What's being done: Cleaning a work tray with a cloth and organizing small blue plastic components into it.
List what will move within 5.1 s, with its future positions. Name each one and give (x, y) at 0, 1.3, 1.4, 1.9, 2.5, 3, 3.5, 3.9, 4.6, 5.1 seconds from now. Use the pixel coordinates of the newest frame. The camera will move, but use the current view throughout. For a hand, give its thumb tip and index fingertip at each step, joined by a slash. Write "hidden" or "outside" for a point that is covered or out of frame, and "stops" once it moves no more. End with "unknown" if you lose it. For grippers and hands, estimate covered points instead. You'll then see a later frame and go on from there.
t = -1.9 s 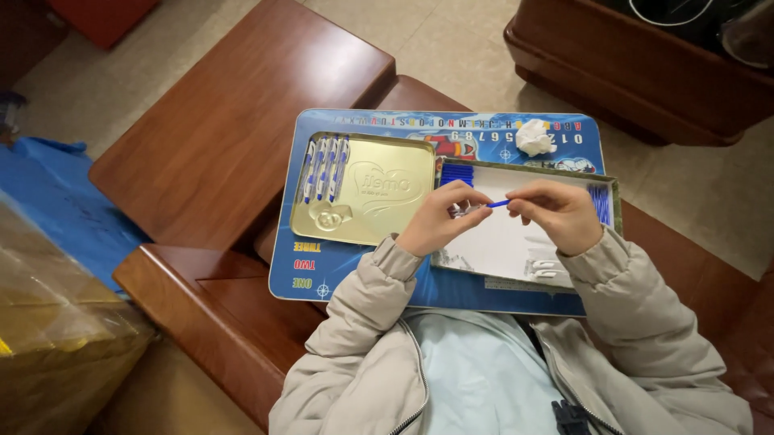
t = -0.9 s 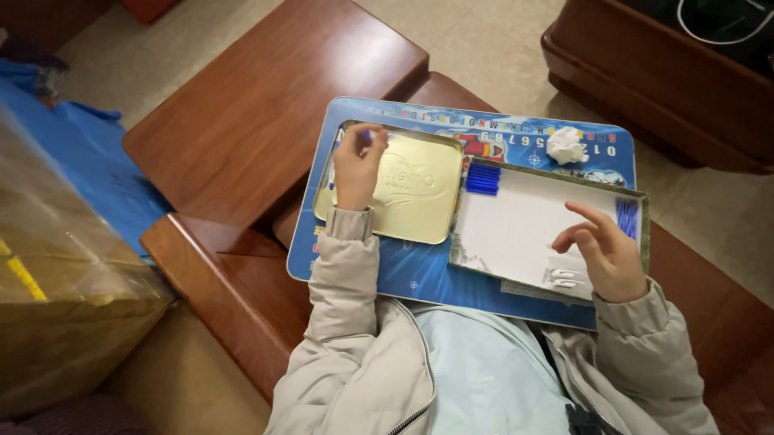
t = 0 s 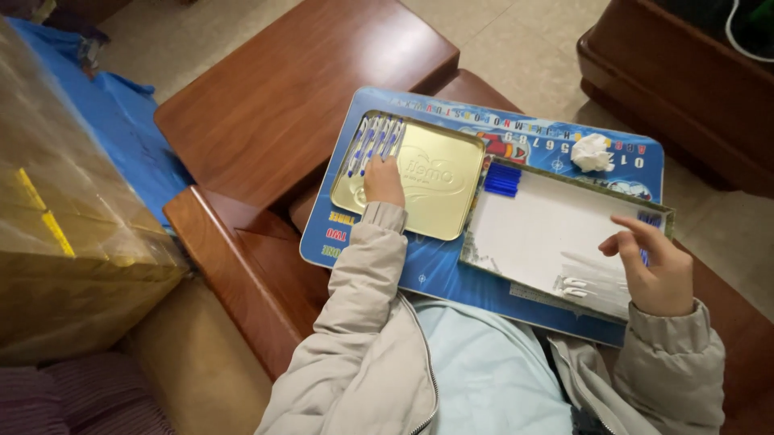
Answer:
white and blue pen: hidden (518, 202) (489, 165) (450, 109) (471, 126) (525, 209) (528, 210) (494, 175) stops
left hand: (387, 173)/(391, 170) (502, 191)/(509, 186) (459, 158)/(465, 152) (450, 146)/(453, 120) (465, 159)/(469, 128) (523, 215)/(538, 202) (529, 215)/(536, 200) (504, 177)/(498, 165) (503, 178)/(504, 168) (505, 183)/(506, 171)
right hand: (621, 234)/(612, 220) (535, 216)/(529, 205) (522, 237)/(520, 230) (504, 272)/(505, 267) (501, 263)/(505, 263) (558, 214)/(558, 203) (559, 209)/(556, 203) (523, 222)/(523, 215) (641, 223)/(656, 237) (642, 227)/(648, 235)

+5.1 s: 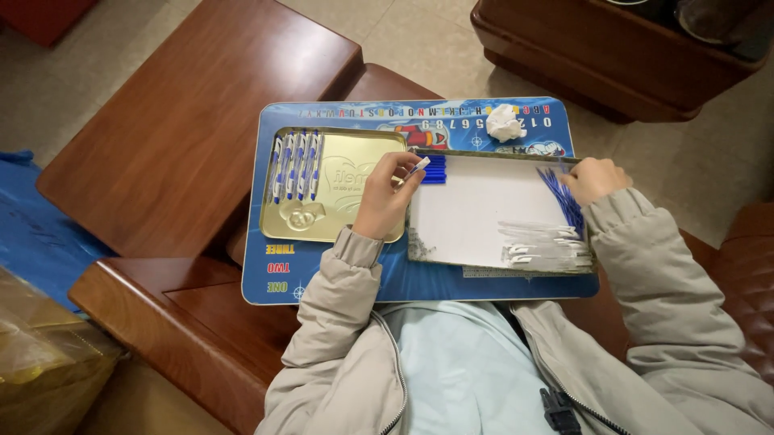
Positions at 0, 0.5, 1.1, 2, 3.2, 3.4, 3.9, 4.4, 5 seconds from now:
white and blue pen: (412, 170) (425, 186) (433, 192) (400, 176) (422, 187) (425, 190) (434, 190) (415, 171) (356, 162)
thin blue ink refill: (558, 184) (489, 176) (477, 187) hidden hidden hidden hidden hidden hidden
short blue plastic tube: hidden hidden hidden (430, 186) (449, 181) (453, 181) (449, 187) hidden hidden
left hand: (424, 173)/(421, 160) (438, 189)/(450, 172) (447, 195)/(453, 184) (418, 171)/(414, 160) (437, 190)/(437, 178) (440, 192)/(442, 180) (447, 193)/(450, 181) (423, 174)/(429, 165) (355, 173)/(354, 178)
right hand: (560, 179)/(567, 184) (524, 182)/(516, 176) (487, 189)/(481, 185) (440, 187)/(446, 181) (464, 179)/(460, 172) (466, 176)/(463, 169) (452, 188)/(448, 183) (480, 188)/(493, 124) (531, 207)/(513, 204)

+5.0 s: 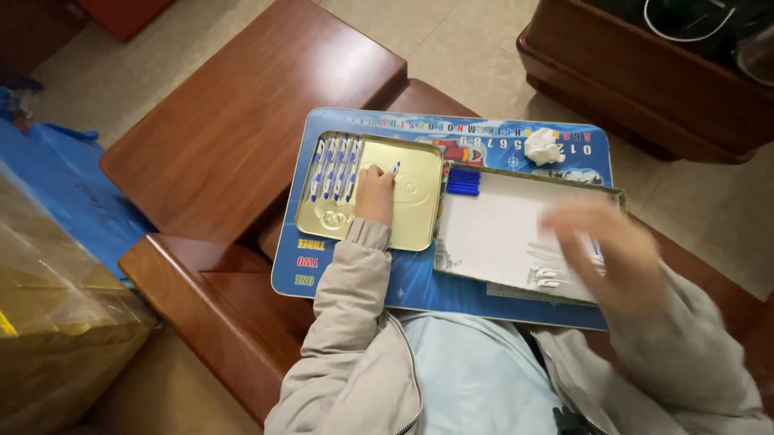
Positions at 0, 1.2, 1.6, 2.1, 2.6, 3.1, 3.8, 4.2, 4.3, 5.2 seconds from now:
white and blue pen: (392, 173) hidden hidden hidden hidden hidden (358, 176) stops
white and blue pen: hidden hidden hidden hidden hidden hidden (510, 201) (473, 177) (472, 183) (483, 221)
left hand: (390, 184)/(388, 188) (377, 168)/(397, 147) (382, 174)/(406, 152) (382, 177)/(411, 155) (386, 179)/(417, 166) (405, 181)/(430, 171) (480, 216)/(491, 199) (451, 195)/(454, 173) (453, 197)/(456, 178) (487, 229)/(500, 212)

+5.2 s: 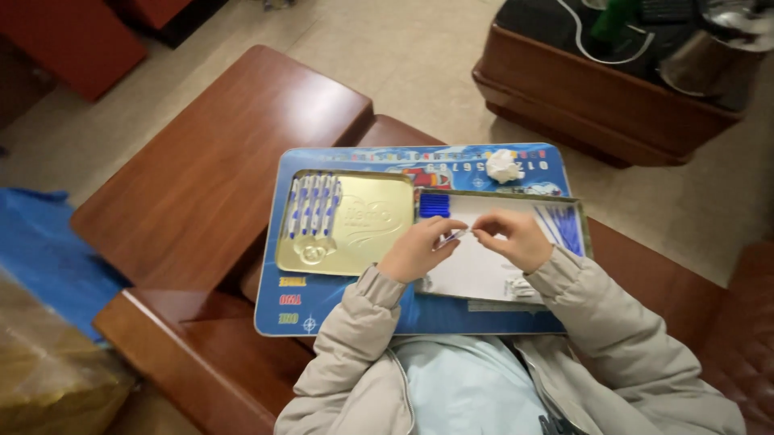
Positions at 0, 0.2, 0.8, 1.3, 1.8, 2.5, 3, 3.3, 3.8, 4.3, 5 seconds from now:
white and blue pen: (452, 236) (456, 241) (449, 230) (443, 228) (436, 230) (462, 238) (432, 215) (433, 216) (428, 223) (437, 229) (444, 237)
thin blue ink refill: hidden hidden hidden hidden (519, 214) (477, 234) hidden hidden hidden hidden hidden
short blue plastic tube: hidden hidden hidden hidden hidden hidden hidden hidden (457, 222) (466, 228) (474, 227)
left hand: (457, 243)/(467, 225) (460, 246)/(470, 230) (459, 236)/(469, 218) (452, 231)/(461, 216) (446, 232)/(459, 217) (470, 238)/(469, 234) (445, 211)/(442, 202) (448, 212)/(445, 205) (442, 219)/(439, 214) (453, 227)/(455, 223) (465, 238)/(468, 230)
right hand: (474, 234)/(472, 224) (474, 236)/(470, 222) (542, 217)/(553, 212) (546, 220)/(559, 214) (517, 221)/(518, 213) (477, 238)/(469, 227) (454, 222)/(453, 208) (452, 213)/(457, 211) (471, 232)/(472, 225) (479, 237)/(474, 227) (486, 222)/(483, 214)

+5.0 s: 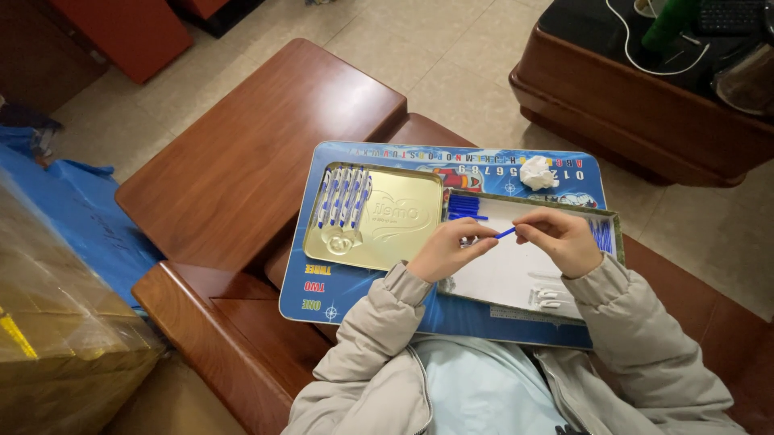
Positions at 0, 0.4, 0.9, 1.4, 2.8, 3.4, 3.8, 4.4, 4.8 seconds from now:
white and blue pen: (474, 239) (479, 244) (482, 244) (428, 238) (368, 217) (405, 207) (415, 217) (400, 221) (400, 221)
left hand: (496, 242)/(499, 235) (500, 247)/(504, 240) (501, 245)/(499, 240) (409, 187)/(412, 210) (340, 178)/(350, 196) (410, 206)/(401, 201) (411, 231)/(400, 227) (379, 206)/(372, 211) (383, 206)/(371, 201)
right hand: (519, 228)/(517, 220) (519, 243)/(519, 227) (508, 258)/(503, 230) (501, 267)/(494, 235) (486, 284)/(473, 263) (485, 285)/(472, 260) (483, 288)/(469, 262) (481, 292)/(466, 278) (481, 294)/(465, 280)

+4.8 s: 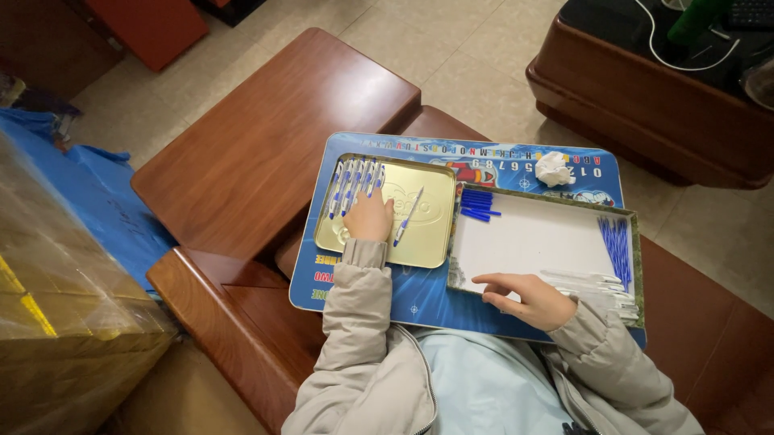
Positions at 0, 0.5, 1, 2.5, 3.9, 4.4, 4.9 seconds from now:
white and blue pen: (408, 216) (412, 205) (383, 187) stops
clear pen barrel with white clip: hidden hidden hidden hidden (471, 213) (430, 215) (435, 210)
left hand: (391, 201)/(379, 196) (415, 217)/(409, 215) (383, 205)/(381, 198) (479, 236)/(479, 231) (454, 222)/(454, 206) (439, 212)/(433, 198) (448, 216)/(444, 204)
right hand: (488, 294)/(473, 279) (487, 294)/(472, 278) (494, 292)/(479, 274) (538, 251)/(532, 236) (536, 326)/(513, 322) (453, 273)/(453, 264) (461, 257)/(460, 253)

